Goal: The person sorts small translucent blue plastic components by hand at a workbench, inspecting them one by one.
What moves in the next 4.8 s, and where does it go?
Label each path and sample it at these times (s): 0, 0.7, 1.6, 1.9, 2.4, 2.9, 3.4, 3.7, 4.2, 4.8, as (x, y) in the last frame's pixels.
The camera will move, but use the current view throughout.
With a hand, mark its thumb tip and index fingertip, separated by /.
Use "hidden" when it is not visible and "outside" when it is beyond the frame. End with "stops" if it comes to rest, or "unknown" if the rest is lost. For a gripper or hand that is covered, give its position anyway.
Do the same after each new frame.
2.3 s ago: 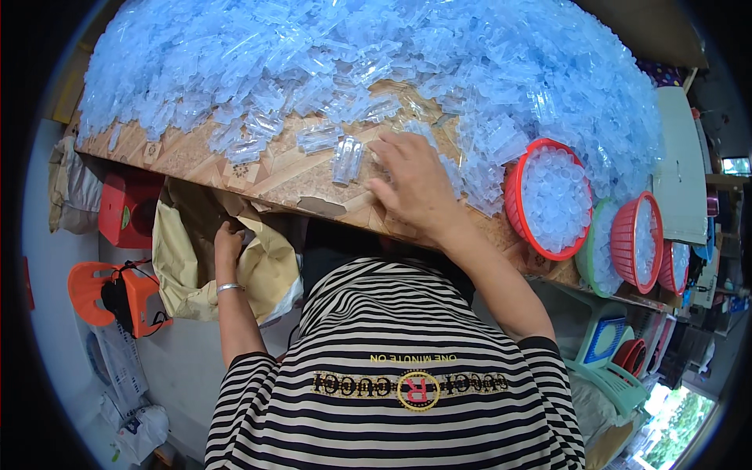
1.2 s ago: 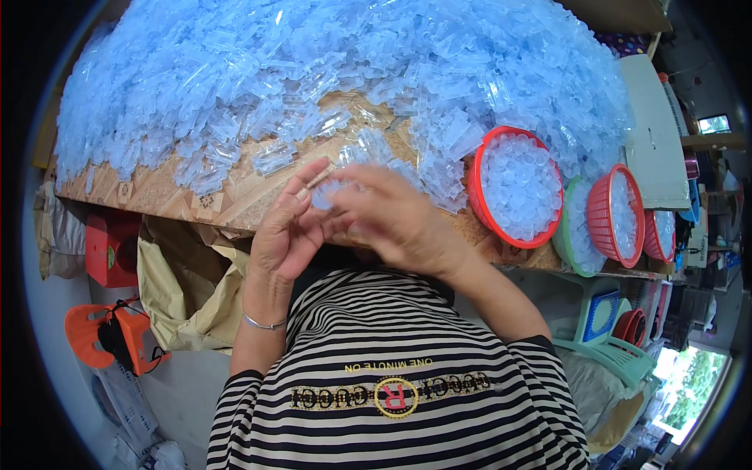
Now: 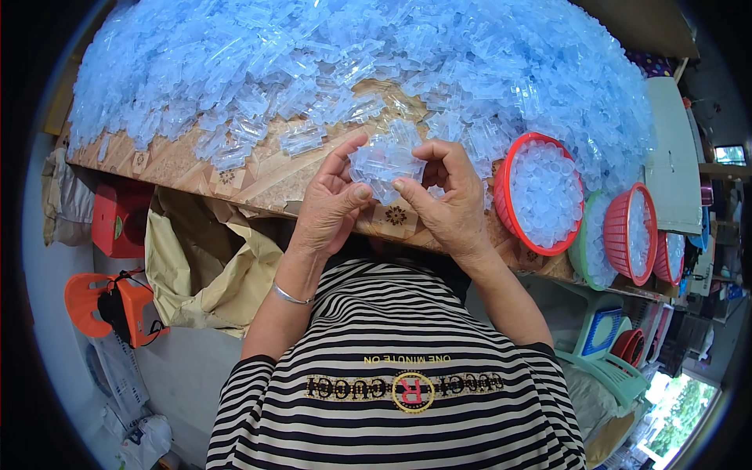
bundle of translucent blue plastic pieces: (378, 168) (376, 183) (335, 176) (341, 177) (360, 180) (346, 178) (342, 174) (353, 175) (387, 166) (393, 174)
left hand: (372, 189)/(365, 139) (371, 191)/(362, 133) (324, 178)/(326, 137) (327, 181)/(331, 138) (343, 186)/(346, 137) (336, 182)/(343, 142) (338, 176)/(339, 144) (349, 175)/(352, 141) (372, 171)/(378, 131) (373, 184)/(379, 137)
right hand: (401, 181)/(418, 153) (401, 219)/(394, 186) (393, 181)/(383, 132) (390, 184)/(374, 131) (376, 215)/(363, 141) (385, 185)/(394, 123) (467, 88)/(472, 68) (481, 82)/(482, 64) (417, 158)/(407, 121) (408, 214)/(413, 131)

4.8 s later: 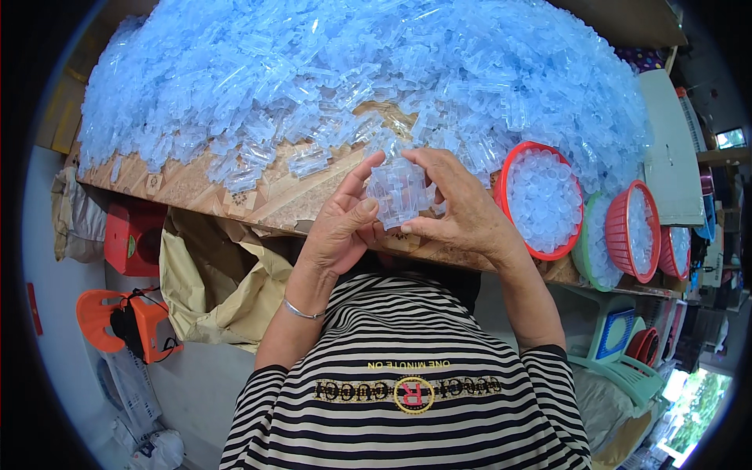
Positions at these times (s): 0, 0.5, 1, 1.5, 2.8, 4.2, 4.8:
bundle of translucent blue plastic pieces: (395, 192) (383, 176) (391, 185) (385, 179) (357, 187) (361, 194) (362, 196)
left hand: (376, 202)/(380, 157) (382, 192)/(358, 156) (373, 190)/(369, 174) (372, 189)/(365, 154) (324, 175)/(354, 153) (340, 192)/(354, 154) (346, 194)/(357, 157)
right hand: (410, 228)/(410, 150) (416, 219)/(418, 154) (417, 209)/(426, 137) (412, 214)/(417, 145) (548, 84)/(552, 70) (418, 236)/(397, 191) (420, 232)/(417, 172)

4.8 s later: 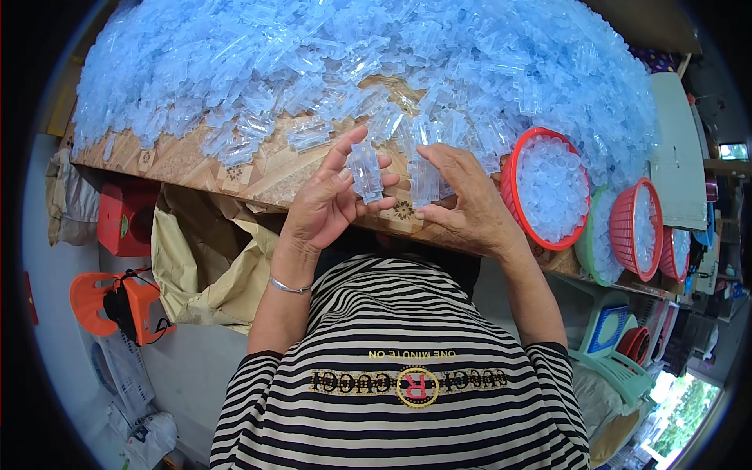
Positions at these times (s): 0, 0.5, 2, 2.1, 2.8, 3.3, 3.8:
bundle of translucent blue plastic pieces: (365, 172) (353, 168) (373, 168) (383, 170) (402, 180) (406, 186) (407, 189)
left hand: (348, 169)/(361, 131) (340, 166)/(350, 131) (357, 162)/(370, 128) (365, 166)/(380, 131) (381, 175)/(398, 140) (385, 182)/(402, 140) (388, 181)/(405, 144)
right hand: (424, 212)/(425, 149) (410, 163)/(424, 105) (480, 123)/(474, 111) (456, 143)/(448, 130) (415, 214)/(409, 137) (416, 224)/(401, 152) (415, 228)/(400, 154)

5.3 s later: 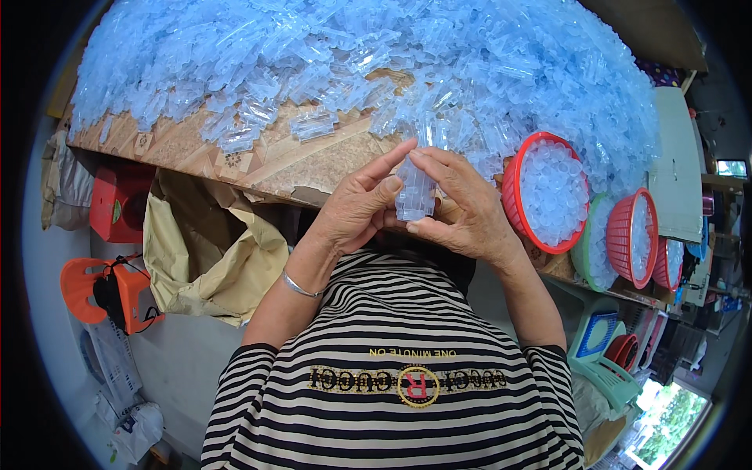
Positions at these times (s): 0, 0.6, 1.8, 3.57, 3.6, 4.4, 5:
bundle of translucent blue plastic pieces: (415, 187) (413, 185) (415, 197) (424, 191) (426, 191) (429, 189) (440, 189)
left hand: (401, 175)/(410, 142) (400, 176)/(410, 141) (419, 218)/(401, 132) (432, 213)/(417, 134) (432, 215)/(417, 136) (432, 208)/(428, 173) (439, 208)/(440, 170)
right hand: (417, 223)/(415, 155) (413, 223)/(414, 155) (427, 197)/(420, 167) (436, 186)/(422, 162) (438, 184)/(425, 160) (539, 170)/(544, 158) (482, 197)/(482, 180)

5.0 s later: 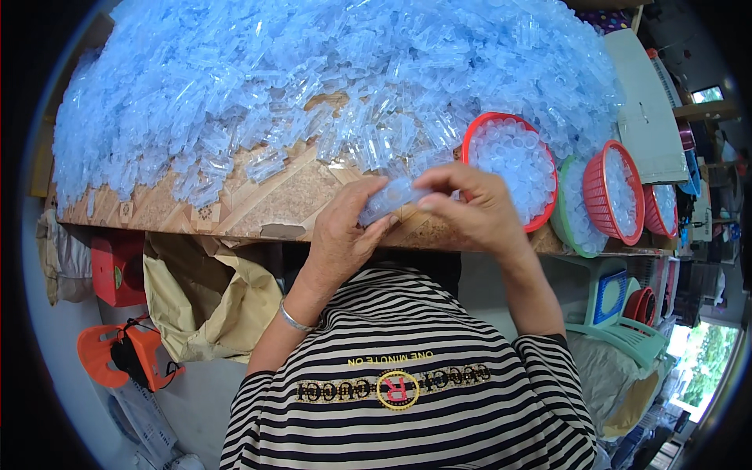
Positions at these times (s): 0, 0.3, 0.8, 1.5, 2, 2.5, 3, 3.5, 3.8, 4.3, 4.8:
bundle of translucent blue plastic pieces: (388, 200) (389, 207) (394, 214) (389, 213) (388, 212) (371, 192) (173, 225) (222, 267) hidden hidden hidden
stack of translucent blue plastic pieces: hidden hidden hidden hidden hidden hidden hidden hidden hidden (317, 139) (307, 181)
left hand: (392, 218)/(383, 182) (396, 225)/(389, 189) (392, 233)/(397, 197) (380, 231)/(387, 201) (381, 229)/(389, 199) (373, 210)/(367, 174) (180, 227)/(164, 222) (224, 269)/(215, 264) (224, 269)/(219, 265) (245, 191)/(252, 178) (277, 173)/(309, 152)
right hand: (427, 199)/(424, 182) (405, 212)/(405, 196) (397, 215)/(395, 189) (390, 212)/(372, 191) (391, 210)/(375, 189) (397, 183)/(378, 165) (385, 192)/(378, 178) (322, 145)/(308, 125) (306, 143)/(297, 130) (321, 134)/(322, 135) (333, 180)/(325, 170)

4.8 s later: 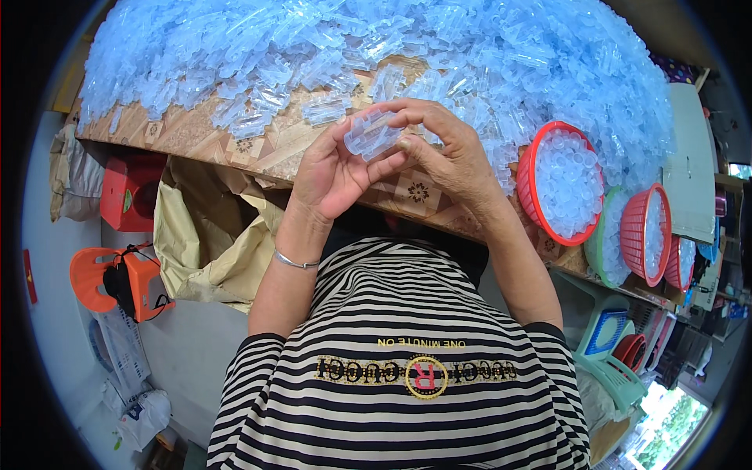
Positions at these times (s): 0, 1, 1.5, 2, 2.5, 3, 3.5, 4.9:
stack of translucent blue plastic pieces: (372, 134) (361, 139) (360, 140) (346, 139) (342, 141) (344, 141) stops
handful of translucent blue plastic strips: hidden (417, 99) (423, 102) (416, 122) (425, 106) (421, 106) stops
left hand: (342, 118)/(379, 106) (336, 131)/(362, 104) (337, 135)/(360, 102) (325, 137)/(344, 103) (324, 139)/(339, 106) (327, 140)/(339, 105) (331, 140)/(343, 107) (330, 134)/(341, 101)
right hand: (403, 140)/(397, 127) (422, 110)/(439, 71) (423, 124)/(432, 73) (414, 157)/(419, 98) (417, 120)/(432, 75) (382, 104)/(391, 63) (408, 60)/(402, 42) (409, 159)/(410, 145)

